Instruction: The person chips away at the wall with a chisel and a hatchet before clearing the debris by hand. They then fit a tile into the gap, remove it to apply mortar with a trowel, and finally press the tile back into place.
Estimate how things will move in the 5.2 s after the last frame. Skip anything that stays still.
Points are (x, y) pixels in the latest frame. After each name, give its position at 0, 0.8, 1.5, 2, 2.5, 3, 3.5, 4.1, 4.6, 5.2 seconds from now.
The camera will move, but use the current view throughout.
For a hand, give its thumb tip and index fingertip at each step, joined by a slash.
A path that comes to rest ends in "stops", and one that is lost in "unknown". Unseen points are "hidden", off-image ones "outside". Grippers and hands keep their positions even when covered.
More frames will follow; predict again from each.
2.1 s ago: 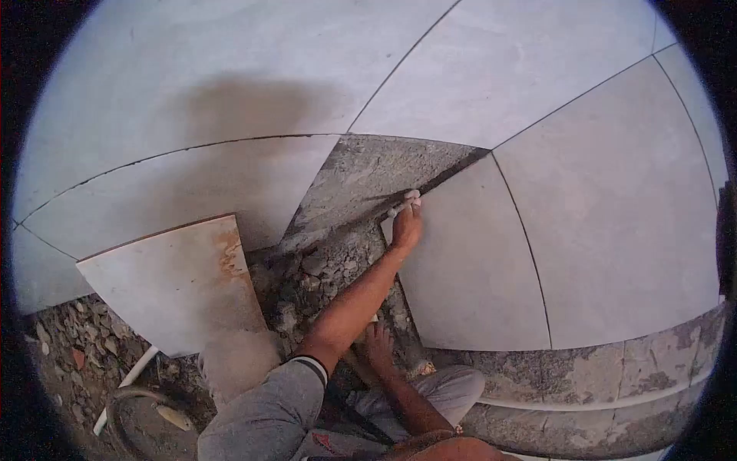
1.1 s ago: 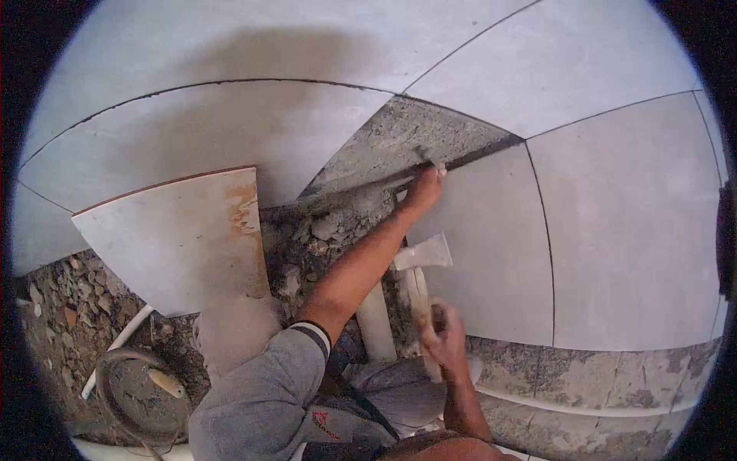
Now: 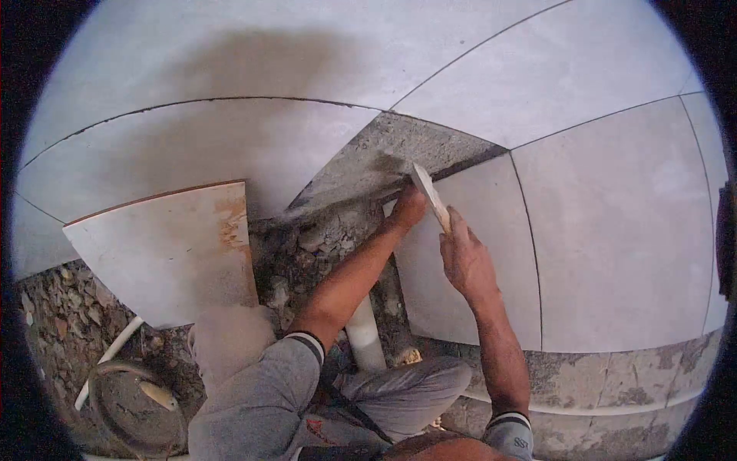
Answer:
metal chisel: (425, 185) (445, 190) (411, 195) (405, 215) (390, 216) (378, 213) (373, 203) (373, 203) hidden hidden
wooden-handled hatchet: (439, 207) (472, 239) (469, 295) (450, 300) (438, 302) (433, 306) (425, 308) (424, 303) (406, 226) (396, 216)
left hand: (432, 196)/(430, 183) (432, 186)/(430, 183) (428, 191)/(427, 181) (405, 202)/(407, 196) (391, 210)/(392, 200) (386, 208)/(383, 199) (393, 201)/(390, 197) (396, 204)/(384, 210) (395, 209)/(392, 200) (391, 204)/(390, 195)
right hand: (446, 244)/(455, 213) (458, 268)/(471, 252) (458, 315)/(467, 315) (441, 318)/(450, 314) (430, 322)/(437, 320) (423, 324)/(431, 324) (415, 327)/(424, 316) (414, 323)/(426, 309) (410, 256)/(419, 233) (405, 248)/(411, 223)

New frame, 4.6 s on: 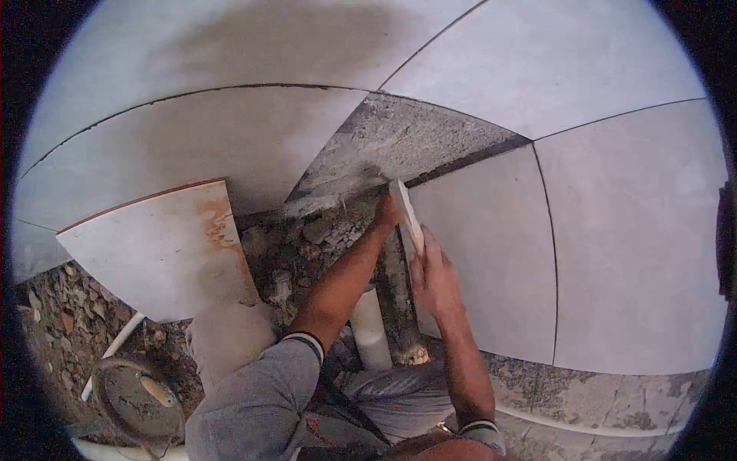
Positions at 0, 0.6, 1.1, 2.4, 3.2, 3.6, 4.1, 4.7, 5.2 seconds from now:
metal chisel: hidden hidden hidden (390, 198) (374, 195) (381, 193) (381, 192) (390, 201) (375, 191)
wooden-handled hatchet: (412, 224) (403, 211) (408, 212) (431, 289) (412, 280) (369, 229) (363, 224) (370, 233) (389, 265)
left hand: (406, 199)/(403, 189) (402, 195)/(401, 184) (408, 205)/(403, 192) (397, 200)/(395, 193) (390, 193)/(386, 194) (394, 195)/(393, 189) (393, 201)/(398, 186) (397, 201)/(396, 191) (390, 196)/(389, 190)
right hand: (415, 258)/(427, 232) (412, 246)/(420, 219) (414, 246)/(422, 220) (416, 312)/(426, 309) (411, 308)/(421, 291) (388, 262)/(388, 232) (385, 267)/(373, 227) (384, 273)/(380, 236) (400, 301)/(403, 268)

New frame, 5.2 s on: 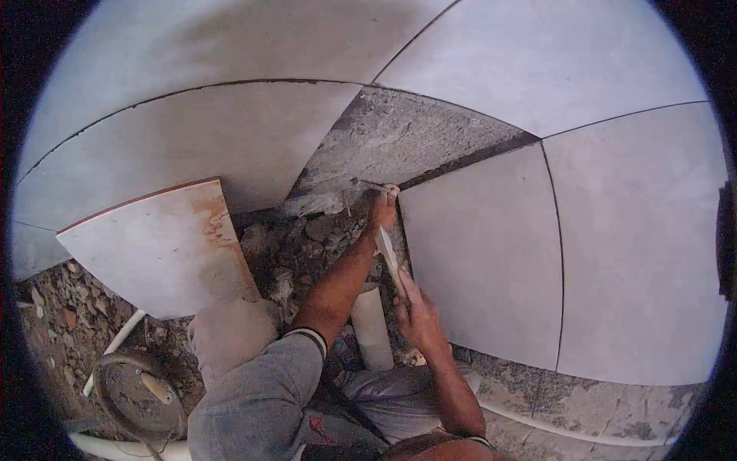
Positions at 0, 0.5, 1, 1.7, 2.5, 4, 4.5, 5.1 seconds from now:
metal chisel: (379, 188) (380, 191) (385, 191) (385, 188) (390, 188) (453, 146) (489, 156) (495, 132)
wooden-handled hatchet: (391, 265) (385, 253) (374, 219) (394, 267) (391, 276) (450, 338) (455, 334) (465, 324)
left hand: (395, 193)/(393, 187) (398, 189)/(394, 181) (398, 196)/(394, 190) (397, 195)/(395, 188) (409, 189)/(407, 188) (492, 161)/(494, 152) (521, 157)/(520, 146) (530, 148)/(527, 139)
right hand: (402, 302)/(406, 269) (393, 291)/(398, 257) (388, 261)/(381, 224) (397, 301)/(404, 270) (389, 309)/(402, 278) (431, 368)/(453, 343) (435, 365)/(463, 336) (444, 358)/(475, 327)

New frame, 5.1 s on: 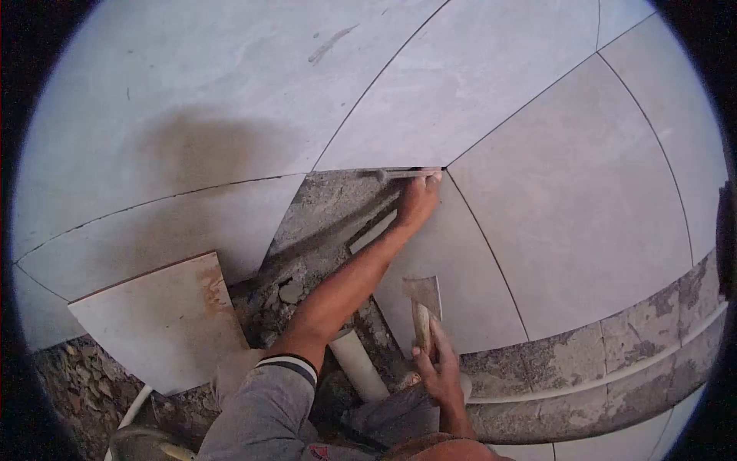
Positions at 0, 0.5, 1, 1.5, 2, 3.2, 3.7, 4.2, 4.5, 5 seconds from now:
metal chisel: (408, 174) (413, 176) (411, 181) (414, 186) (408, 180) (432, 196) (423, 196) (422, 194) (404, 192) (411, 201)
wooden-handled hatchet: (424, 320) (431, 293) (392, 249) (399, 225) (419, 277) (432, 268) (435, 291) (438, 304) (431, 313) (423, 323)
left hand: (437, 177)/(434, 171) (437, 177)/(433, 172) (436, 179)/(430, 174) (434, 181)/(430, 174) (435, 177)/(429, 173) (440, 189)/(439, 188) (434, 185)/(435, 175) stops
right hand: (416, 351)/(434, 322) (425, 328)/(436, 295) (416, 294)/(400, 259) (422, 273)/(409, 234) (426, 318)/(427, 281) (433, 308)/(439, 273) (431, 323)/(442, 293) (434, 338)/(446, 307) (430, 345)/(442, 314) (424, 353)/(434, 324)

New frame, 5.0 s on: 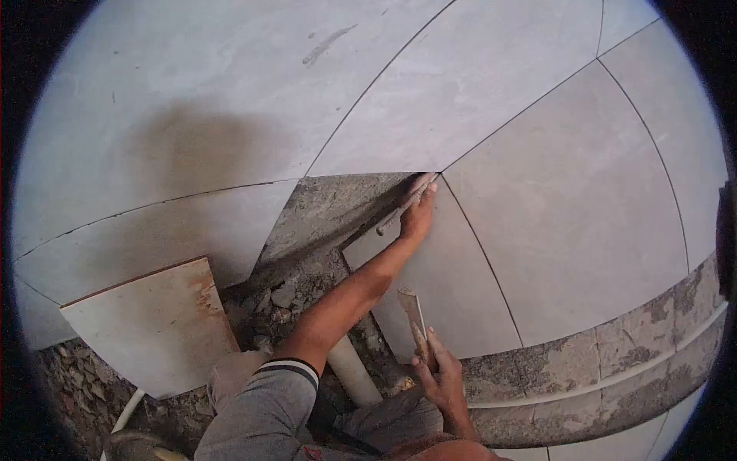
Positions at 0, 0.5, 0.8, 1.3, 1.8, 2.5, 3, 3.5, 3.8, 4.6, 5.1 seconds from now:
metal chisel: (405, 206) (412, 204) (411, 213) (366, 240) hidden hidden hidden hidden hidden hidden hidden
wooden-handled hatchet: (417, 330) (408, 337) (405, 342) (366, 372) (340, 387) (304, 327) (307, 332) stops
white tile with orange stain: (155, 326) (155, 326) (155, 326) (155, 326) (155, 326) (155, 326) (159, 333) (156, 329) (182, 312) (292, 244) (307, 229)
left hand: (436, 185)/(435, 176) (433, 186)/(429, 181) (427, 190)/(425, 184) (373, 255)/(365, 254) (278, 352)/(278, 339) (264, 361)/(257, 342) (99, 358)/(87, 358) (98, 348)/(90, 336) (114, 368)/(108, 338) (305, 292)/(292, 288) (313, 272)/(297, 256)
right hand: (418, 360)/(428, 331) (407, 367)/(417, 340) (398, 368)/(410, 342) (365, 388)/(368, 370) (336, 397)/(334, 377) (298, 331)/(303, 311) (223, 325)/(223, 300) (237, 359)/(239, 349) (270, 343)/(269, 336) (305, 291)/(290, 294) (312, 272)/(298, 269)

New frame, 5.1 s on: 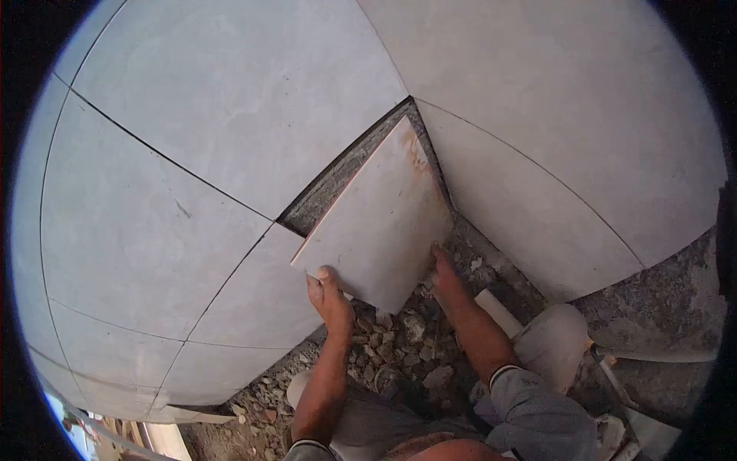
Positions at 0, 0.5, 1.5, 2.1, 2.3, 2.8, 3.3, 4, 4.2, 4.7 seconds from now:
white tile with orange stain: (380, 219) (381, 205) (375, 198) (377, 200) (377, 199) (377, 198) (379, 196) (367, 201) stops
left hand: (321, 270)/(323, 261) (316, 248)/(314, 244) (309, 244)/(305, 248) (302, 237)/(298, 244) stops
right hand: (433, 244)/(429, 245) (437, 228)/(434, 233) (430, 223)/(427, 225) (428, 222)/(427, 226) (427, 222)/(427, 225) (426, 223)/(425, 225) (423, 238)/(430, 230) (431, 298)/(439, 278) (435, 308)/(445, 288) (432, 299)/(443, 288)

